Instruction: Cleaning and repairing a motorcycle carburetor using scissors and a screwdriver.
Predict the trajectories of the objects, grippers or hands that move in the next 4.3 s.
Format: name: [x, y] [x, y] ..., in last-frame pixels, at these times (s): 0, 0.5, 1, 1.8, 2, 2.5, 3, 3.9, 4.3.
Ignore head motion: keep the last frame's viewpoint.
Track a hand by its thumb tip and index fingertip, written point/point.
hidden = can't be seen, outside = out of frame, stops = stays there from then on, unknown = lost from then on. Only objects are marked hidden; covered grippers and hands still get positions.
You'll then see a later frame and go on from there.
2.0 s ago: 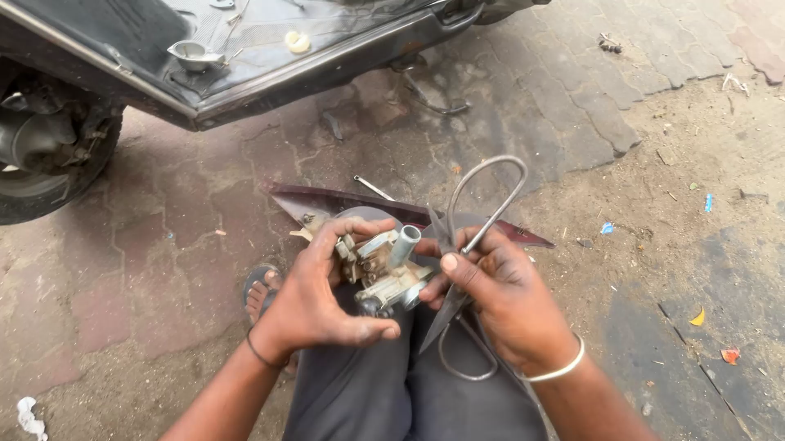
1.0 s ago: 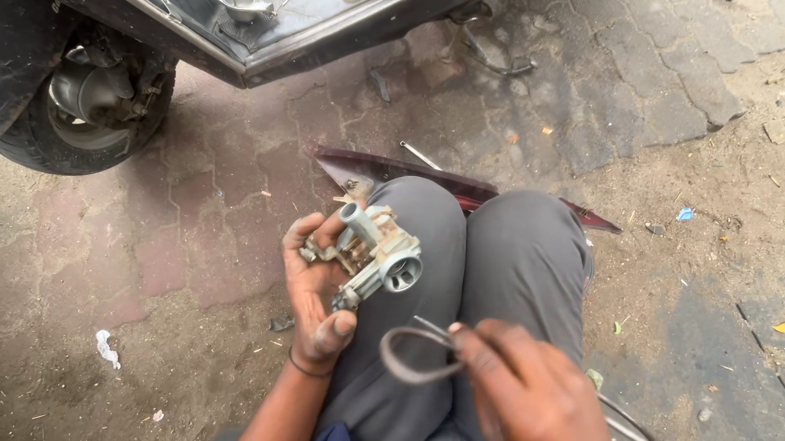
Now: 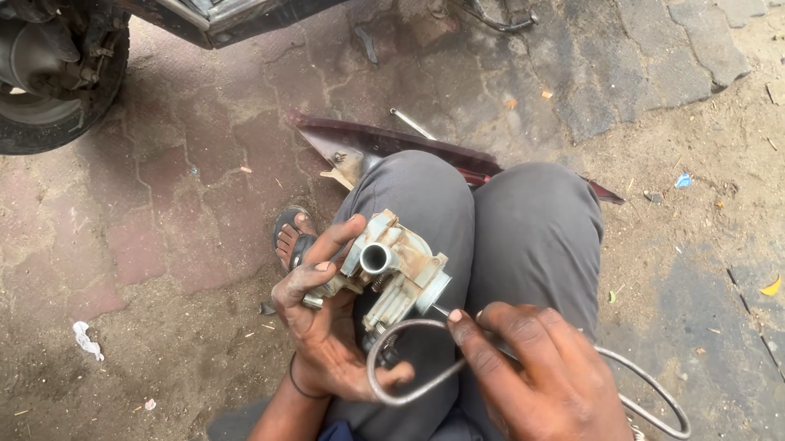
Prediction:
metal carburetor: [395, 277] [405, 279] [403, 267] [381, 269] [390, 272] [474, 264] [525, 266] [519, 278] [520, 278]
large metal scissors: [491, 345] [513, 342] [681, 285] [588, 325] [587, 319] [591, 372] [547, 386] [543, 397] [532, 398]
left hand: [413, 373]/[324, 264] [425, 370]/[333, 275] [411, 358]/[325, 253] [390, 364]/[301, 251] [405, 363]/[315, 256] [478, 371]/[406, 249] [519, 356]/[488, 221] [507, 367]/[497, 250] [507, 364]/[499, 251]
right hand: [480, 355]/[461, 319] [515, 360]/[485, 318] [695, 237]/[725, 245] [607, 378]/[603, 345] [585, 366]/[601, 336] [631, 423]/[632, 383] outside/[592, 415] outside/[580, 434] outside/[562, 430]

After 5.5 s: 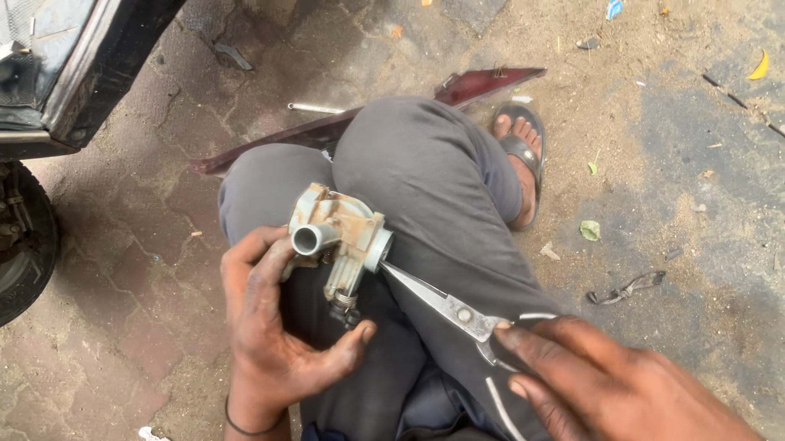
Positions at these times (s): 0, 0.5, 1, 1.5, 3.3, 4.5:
metal carburetor: [342, 241] [334, 246] [336, 247] [336, 245] [323, 246] [333, 246]
large metal scissors: [466, 316] [481, 315] [493, 325] [484, 320] hidden [544, 187]
left hand: [371, 323]/[295, 232] [359, 324]/[282, 228] [358, 333]/[287, 229] [357, 332]/[287, 232] [337, 330]/[270, 222] [331, 330]/[290, 224]
right hand: [530, 402]/[510, 349] [588, 320]/[533, 333] [576, 391]/[535, 344] [572, 380]/[538, 339] unknown

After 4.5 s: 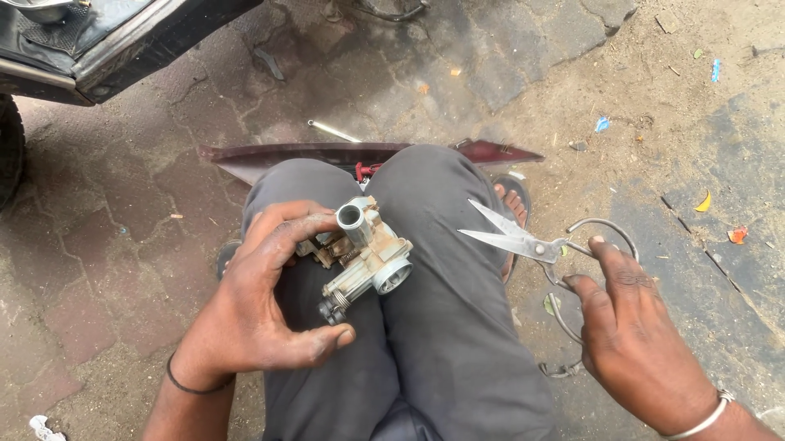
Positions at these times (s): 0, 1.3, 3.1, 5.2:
large metal scissors: [541, 250] [490, 364] hidden hidden
left hand: [345, 332]/[333, 222] [342, 326]/[329, 213] [361, 335]/[328, 221] [358, 314]/[331, 222]
right hand: [593, 313]/[580, 274] [542, 423]/[530, 393] unknown

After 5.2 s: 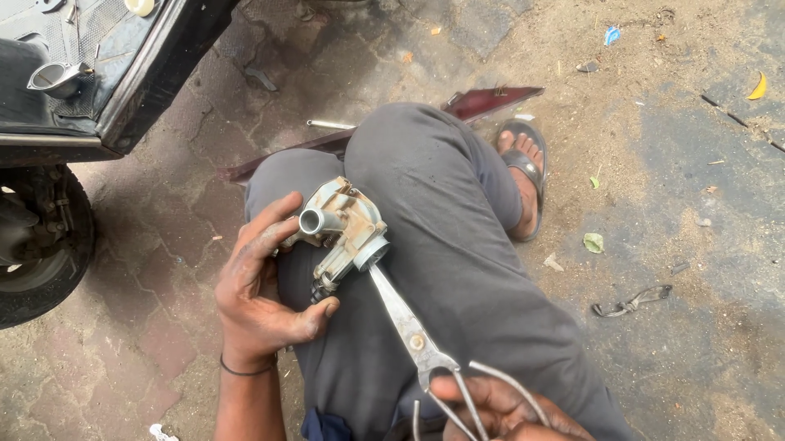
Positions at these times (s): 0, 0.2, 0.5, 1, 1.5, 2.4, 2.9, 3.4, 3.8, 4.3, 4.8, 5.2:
metal carburetor: [345, 233] [342, 227] [340, 229] [323, 227] [326, 238] stops
large metal scissors: hidden hidden hidden [511, 307] [520, 223] [547, 230] [548, 228] [522, 220] [519, 217] stops
left hand: [340, 298]/[297, 218] [335, 298]/[293, 217] [331, 296]/[288, 214] [319, 296]/[272, 216] [331, 304]/[281, 228] stops

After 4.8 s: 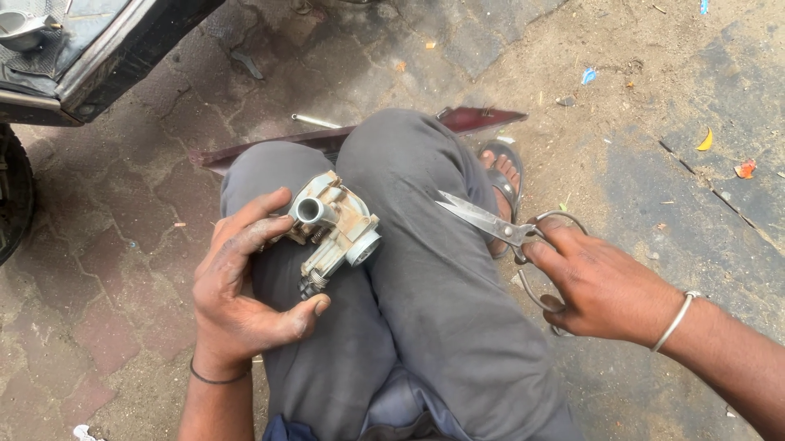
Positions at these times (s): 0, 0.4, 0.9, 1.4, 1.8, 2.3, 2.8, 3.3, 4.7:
metal carburetor: [335, 227] [337, 227] [336, 226] [335, 231] [334, 231] [317, 212] [327, 210] [334, 211] [334, 210]
large metal scissors: [509, 232] [509, 235] [504, 242] [514, 241] [533, 230] [494, 264] [456, 248] [445, 260] [441, 248]
left hand: [332, 294]/[288, 219] [332, 296]/[291, 220] [332, 297]/[289, 220] [330, 300]/[289, 223] [324, 299]/[283, 217] [302, 255]/[264, 187] [326, 258]/[271, 189] [337, 261]/[280, 191] [342, 260]/[284, 195]
right hand: [549, 311]/[524, 246] [545, 317]/[522, 251] [529, 320]/[505, 270] [533, 317]/[515, 262] [550, 315]/[541, 256] [563, 328]/[535, 275] [554, 323]/[520, 267] [532, 378]/[516, 300] [553, 358]/[529, 274]

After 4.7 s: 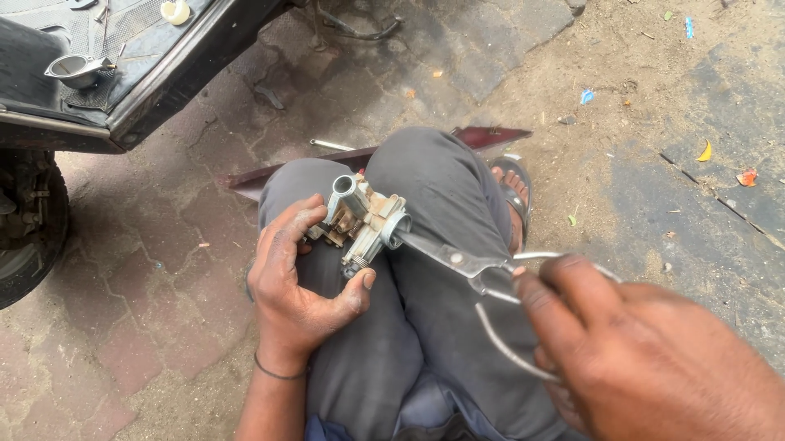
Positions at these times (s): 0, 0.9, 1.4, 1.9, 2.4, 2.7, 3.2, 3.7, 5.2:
metal carburetor: [365, 222] [367, 220] [363, 220] [365, 218] [365, 222] [363, 222] [362, 227] [363, 227] [332, 224]
large metal scissors: [457, 258] [471, 265] [476, 259] [469, 254] [460, 275] [483, 294] [506, 250] [529, 267] hidden
left hand: [372, 267]/[321, 209] [373, 267]/[321, 208] [371, 268]/[322, 210] [372, 268]/[323, 210] [371, 270]/[322, 212] [369, 269]/[317, 212] [365, 274]/[312, 217] [368, 275]/[317, 219] [320, 263]/[294, 217]
right hand: [568, 357]/[540, 280] [584, 345]/[549, 279] [568, 367]/[544, 284] [567, 357]/[543, 281] [557, 362]/[528, 298] [577, 339]/[553, 335] [567, 322]/[533, 263] [606, 324]/[562, 277] [629, 304]/[624, 304]

